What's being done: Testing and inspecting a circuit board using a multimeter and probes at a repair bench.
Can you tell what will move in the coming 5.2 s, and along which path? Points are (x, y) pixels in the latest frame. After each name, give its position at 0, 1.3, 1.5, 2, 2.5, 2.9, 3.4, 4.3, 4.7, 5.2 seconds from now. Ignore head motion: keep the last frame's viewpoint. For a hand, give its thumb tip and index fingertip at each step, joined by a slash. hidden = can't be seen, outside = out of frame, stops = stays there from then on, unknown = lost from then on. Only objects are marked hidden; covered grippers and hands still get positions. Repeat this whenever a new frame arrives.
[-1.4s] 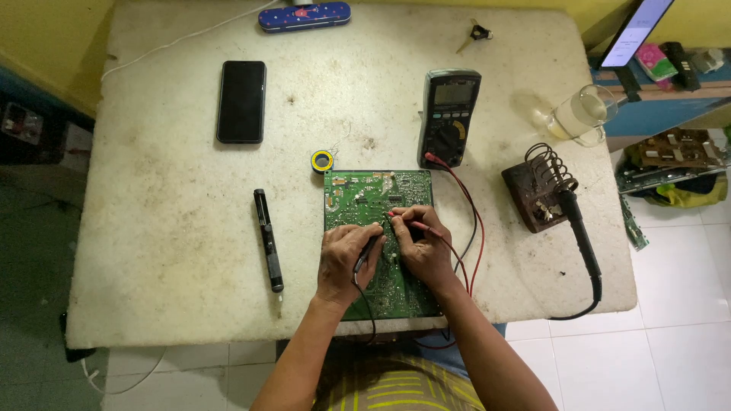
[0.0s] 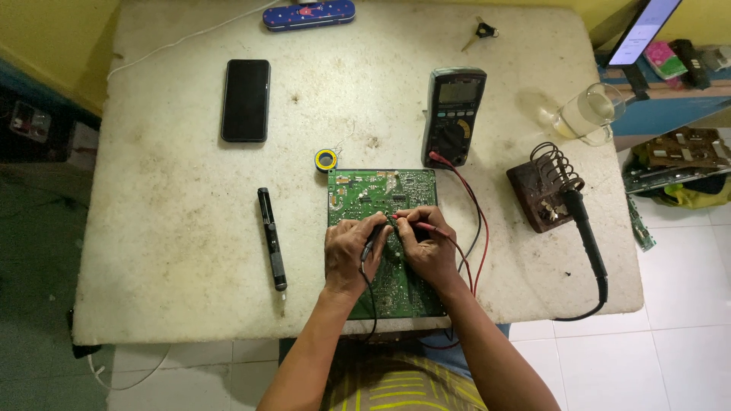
red multimeter probe: (424, 226) (423, 223) (450, 223) (495, 244) (484, 241) stops
black multimeter probe: (369, 245) (368, 248) (355, 254) (299, 262) (308, 254) stops
left hand: (388, 226)/(386, 222) (386, 229)/(387, 226) (377, 234)/(373, 231) (315, 239)/(311, 247) (320, 238)/(319, 240) (316, 254)/(296, 236) (297, 248)/(285, 244) (294, 248)/(283, 239) (295, 246)/(265, 228) (299, 256)/(272, 234)
right hand: (397, 216)/(408, 219) (398, 214)/(409, 217) (425, 211)/(439, 212) (476, 229)/(481, 231) (468, 232)/(469, 232) (463, 236)/(476, 224) (458, 236)/(466, 223) (460, 235)/(468, 222) (461, 235)/(469, 220) (459, 239)/(488, 211)

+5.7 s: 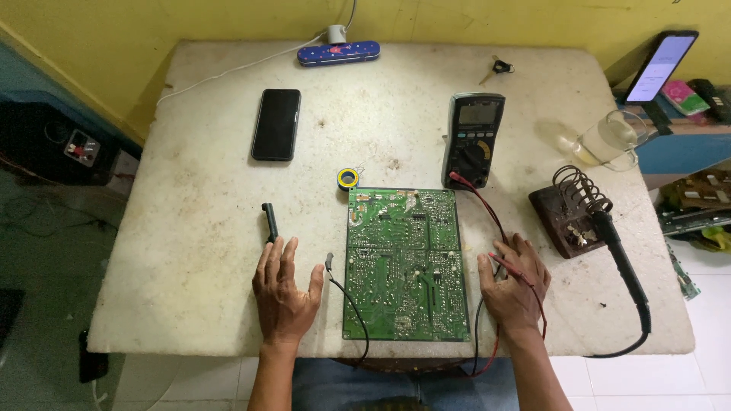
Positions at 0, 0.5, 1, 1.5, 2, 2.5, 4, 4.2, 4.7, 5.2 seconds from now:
red multimeter probe: (506, 265) (507, 266) (507, 265) (506, 266) (508, 267) (507, 273) stops
left hand: (318, 267)/(296, 241) (319, 267)/(310, 260) stops
right hand: (481, 258)/(494, 243) (481, 259)/(500, 238) (482, 259)/(491, 246) (482, 259)/(504, 237) (476, 259)/(498, 237) (470, 250)/(466, 243) (492, 252)/(488, 246) (501, 247)/(493, 246) (493, 248)/(487, 244) (490, 249)/(487, 239)

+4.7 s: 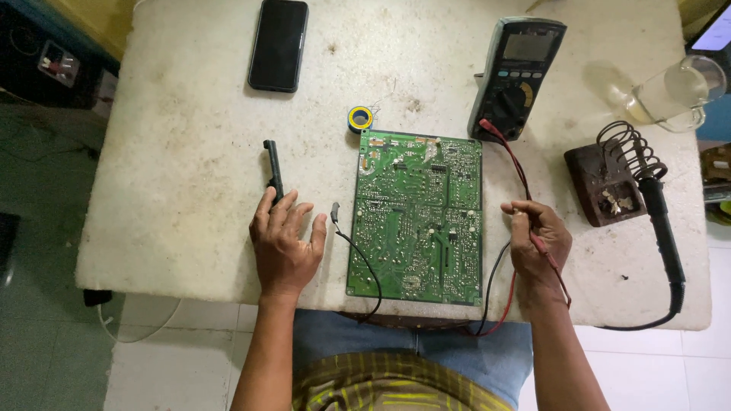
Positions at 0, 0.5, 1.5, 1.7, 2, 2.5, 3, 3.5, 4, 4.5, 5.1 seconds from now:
red multimeter probe: (538, 243) (534, 242) (537, 244) (537, 242) (540, 242) (539, 244) (548, 250) (545, 248) (529, 240) (533, 331) (555, 261)
left hand: (323, 216)/(312, 210) (323, 215)/(312, 209) (324, 216)/(313, 210) (323, 216)/(312, 209) (324, 216)/(312, 210) (324, 215)/(312, 209) (324, 215)/(313, 209) (323, 214)/(313, 210) (337, 230)/(327, 213) (360, 276)/(352, 251) (327, 223)/(325, 208)
right hand: (518, 211)/(511, 206) (514, 211)/(512, 200) (512, 216)/(511, 208) (506, 212)/(512, 206) (509, 206)/(515, 200) (511, 207)/(513, 206) (522, 211)/(515, 207) (510, 204)/(511, 209) (503, 212)/(526, 195) (525, 318)/(535, 280) (532, 293)/(578, 260)

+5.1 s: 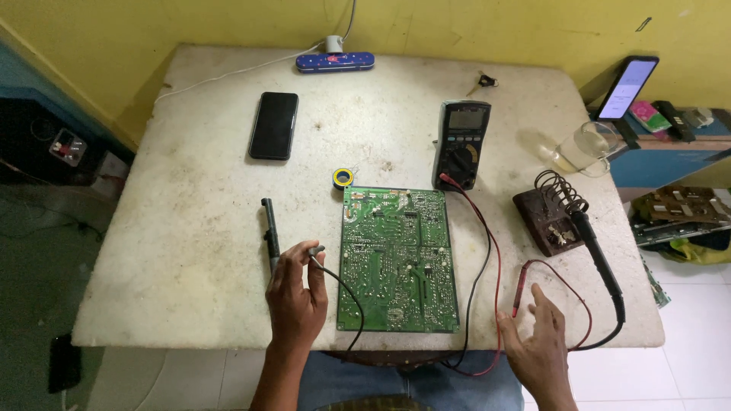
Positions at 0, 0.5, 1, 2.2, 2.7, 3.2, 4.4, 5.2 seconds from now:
circuit board: (396, 257) (396, 257) (396, 257) (316, 296) (376, 267) (375, 273) (381, 268) (381, 268)
black multimeter probe: (315, 251) (533, 311) (488, 286) stops
left hand: (319, 258)/(317, 245) (463, 345)/(453, 308) (395, 318)/(365, 272) (277, 318)/(287, 284) (326, 284)/(337, 261) (331, 279)/(318, 265) (410, 342)/(424, 320) (423, 349)/(423, 328)
right hand: (500, 315)/(535, 284) (531, 318)/(527, 294) (438, 302)/(458, 278) outside/(352, 404) unknown

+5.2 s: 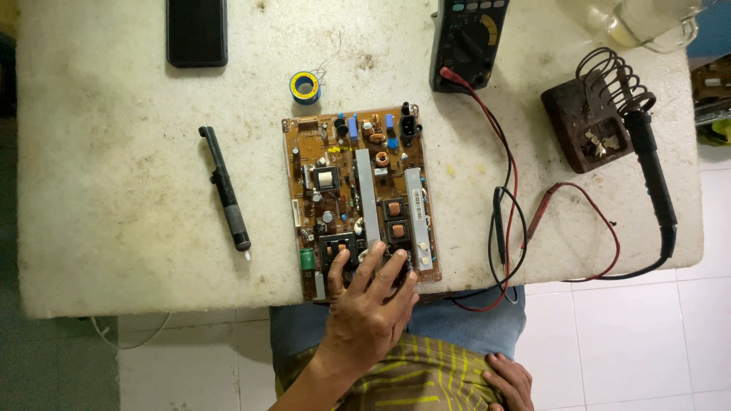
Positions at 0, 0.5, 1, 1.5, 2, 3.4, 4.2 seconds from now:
left hand: (417, 297)/(417, 274) (424, 277)/(403, 229) (435, 265)/(413, 212) (449, 277)/(415, 218) (430, 302)/(385, 237) (429, 299)/(388, 246) (356, 294)/(335, 292)
right hand: (497, 405)/(485, 373) (500, 406)/(485, 374) (500, 405)/(487, 374) (494, 401)/(485, 368) (484, 383)/(481, 359) (495, 390)/(487, 365) (500, 386)/(491, 366)

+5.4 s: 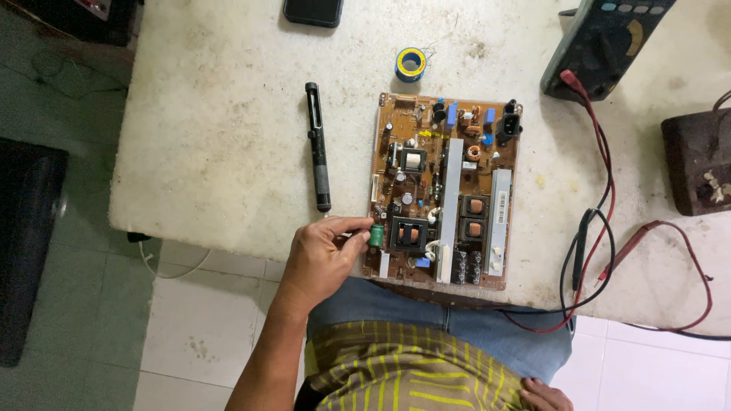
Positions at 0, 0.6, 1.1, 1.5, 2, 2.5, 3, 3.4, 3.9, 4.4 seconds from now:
circuit board: (442, 191) (442, 195) (441, 193) (443, 198) (431, 207) (441, 163) (466, 179) (476, 178) stops
left hand: (369, 234)/(373, 220) (381, 203)/(382, 188) (384, 199)/(372, 174) (397, 175)/(399, 164) (386, 202)/(384, 176) (422, 215)/(389, 182) (455, 238)/(408, 232) (444, 267)/(433, 234) (426, 277)/(428, 251) (379, 244)/(364, 216)
right hand: (520, 406)/(522, 395) (500, 228)/(512, 205) (486, 241)/(509, 213) (496, 246)/(513, 211) (560, 259)/(530, 220) (545, 254)/(561, 206) (544, 240)/(577, 197) (550, 232)/(561, 196) (572, 245)/(577, 233) (531, 256)/(568, 221)

